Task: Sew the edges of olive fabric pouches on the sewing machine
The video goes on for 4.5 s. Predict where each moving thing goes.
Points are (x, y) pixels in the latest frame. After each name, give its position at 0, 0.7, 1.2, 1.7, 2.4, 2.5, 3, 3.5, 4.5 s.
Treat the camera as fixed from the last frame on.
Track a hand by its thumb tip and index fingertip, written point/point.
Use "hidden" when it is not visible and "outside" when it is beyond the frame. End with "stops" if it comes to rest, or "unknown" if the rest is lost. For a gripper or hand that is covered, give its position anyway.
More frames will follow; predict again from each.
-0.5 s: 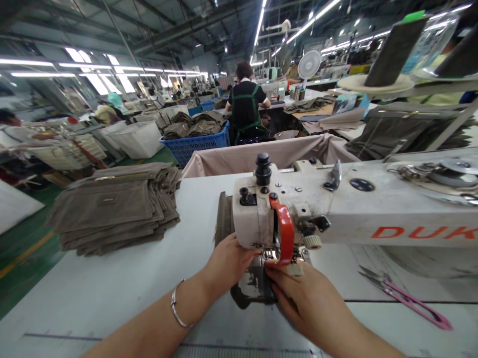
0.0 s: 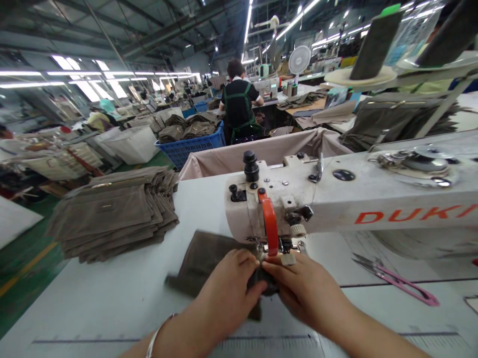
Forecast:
olive fabric pouch: (220, 273) (226, 295) (228, 272) (229, 245) (229, 244) (229, 244) (229, 250) (226, 238) (227, 238)
left hand: (262, 281)/(266, 268) (268, 321)/(273, 298) (264, 292)/(271, 274) (253, 273)/(260, 260) (259, 271)/(266, 266) (260, 272)/(268, 268) (263, 270)/(270, 270) (258, 255)/(263, 256) (260, 256)/(264, 255)
right hand: (281, 279)/(263, 267) (285, 293)/(271, 293) (285, 281)/(266, 273) (289, 267)/(279, 263) (279, 270)/(275, 276) (283, 271)/(280, 277) (278, 271)/(271, 277) (278, 261)/(267, 256) (275, 260)/(267, 259)

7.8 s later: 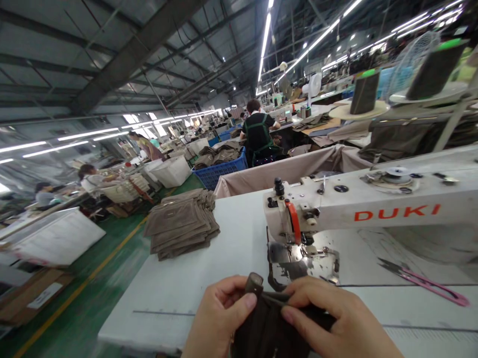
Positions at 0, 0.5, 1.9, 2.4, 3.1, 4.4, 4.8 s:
olive fabric pouch: (269, 323) (267, 331) (266, 265) (266, 275) (263, 269) (262, 267) (262, 259)
left hand: (259, 296)/(260, 290) (259, 296)/(262, 302) (283, 241)/(284, 240) (285, 264)/(295, 258) (285, 261)/(293, 257) (294, 286)/(304, 280) (292, 276)/(299, 270)
right hand: (291, 310)/(289, 320) (290, 311)/(302, 324) (301, 269)/(290, 270) (305, 281)/(291, 275) (303, 283)/(290, 275) (309, 305)/(299, 303) (313, 293)/(297, 290)

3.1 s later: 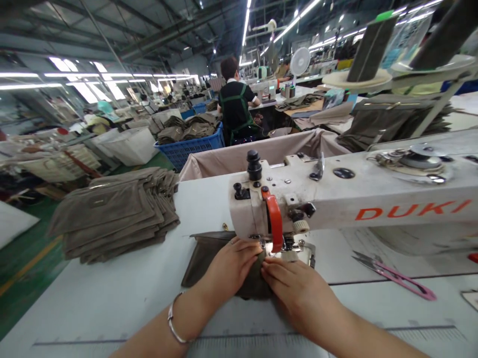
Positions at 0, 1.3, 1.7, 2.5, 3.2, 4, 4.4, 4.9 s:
olive fabric pouch: (230, 266) (228, 265) (230, 255) (232, 253) (228, 247) (229, 229) (219, 293) (231, 304)
left hand: (256, 258)/(265, 252) (263, 291)/(275, 282) (262, 277)/(271, 269) (266, 283)/(272, 283) (262, 277)/(268, 276) (258, 243)/(263, 241) (253, 269)/(265, 263) (249, 261)/(268, 258)
right hand: (274, 285)/(259, 275) (279, 315)/(268, 312) (284, 299)/(267, 297) (288, 293)/(277, 295) (286, 290)/(266, 279) (280, 271)/(268, 259) (281, 274)/(267, 261) (275, 291)/(258, 272)

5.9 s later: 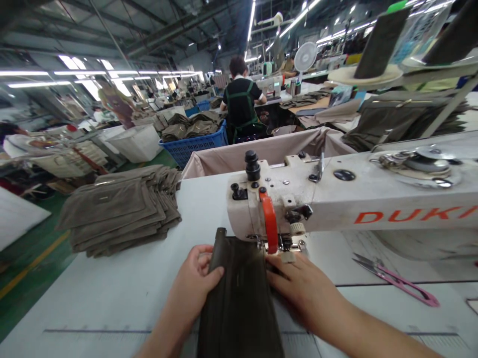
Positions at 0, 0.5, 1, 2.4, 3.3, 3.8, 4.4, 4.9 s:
olive fabric pouch: (239, 298) (246, 303) (245, 309) (240, 273) (236, 231) (236, 228) (225, 284) (223, 287)
left hand: (227, 268)/(221, 255) (220, 319)/(220, 280) outside (265, 321)/(274, 323) (259, 258)/(265, 258) (257, 249)/(263, 247) (273, 344)/(263, 274) (249, 306)/(267, 268)
right hand: (277, 284)/(259, 274) (277, 337)/(285, 349) outside (281, 323)/(272, 321) (278, 270)/(265, 258) (280, 268)/(268, 260) (284, 271)/(270, 267) (303, 248)/(302, 248)

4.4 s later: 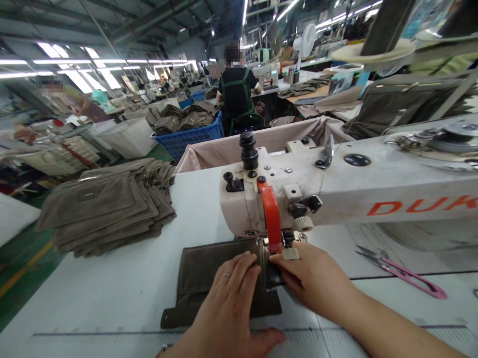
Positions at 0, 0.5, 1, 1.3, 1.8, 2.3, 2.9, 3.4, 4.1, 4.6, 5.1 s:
olive fabric pouch: (223, 282) (221, 285) (223, 225) (224, 225) (223, 285) (225, 287) (226, 262) (226, 237) (226, 244) (226, 234) (226, 233)
left hand: (273, 341)/(263, 270) (248, 304)/(266, 264) (244, 254)/(259, 241) (244, 260)/(259, 244) (270, 324)/(267, 269) (259, 317)/(271, 293) (261, 288)/(271, 273) (252, 264)/(260, 252) (263, 262)/(267, 259) (259, 248)/(263, 249) (259, 246)/(263, 247)
right hand: (284, 267)/(270, 263) (304, 243)/(303, 243) (297, 229)/(302, 240) (296, 232)/(300, 239) (294, 248)/(289, 249) (287, 292)/(271, 292) (285, 278)/(266, 271) (288, 260)/(279, 256) (278, 265)/(266, 264) (276, 252)/(268, 249) (277, 250)/(269, 247)

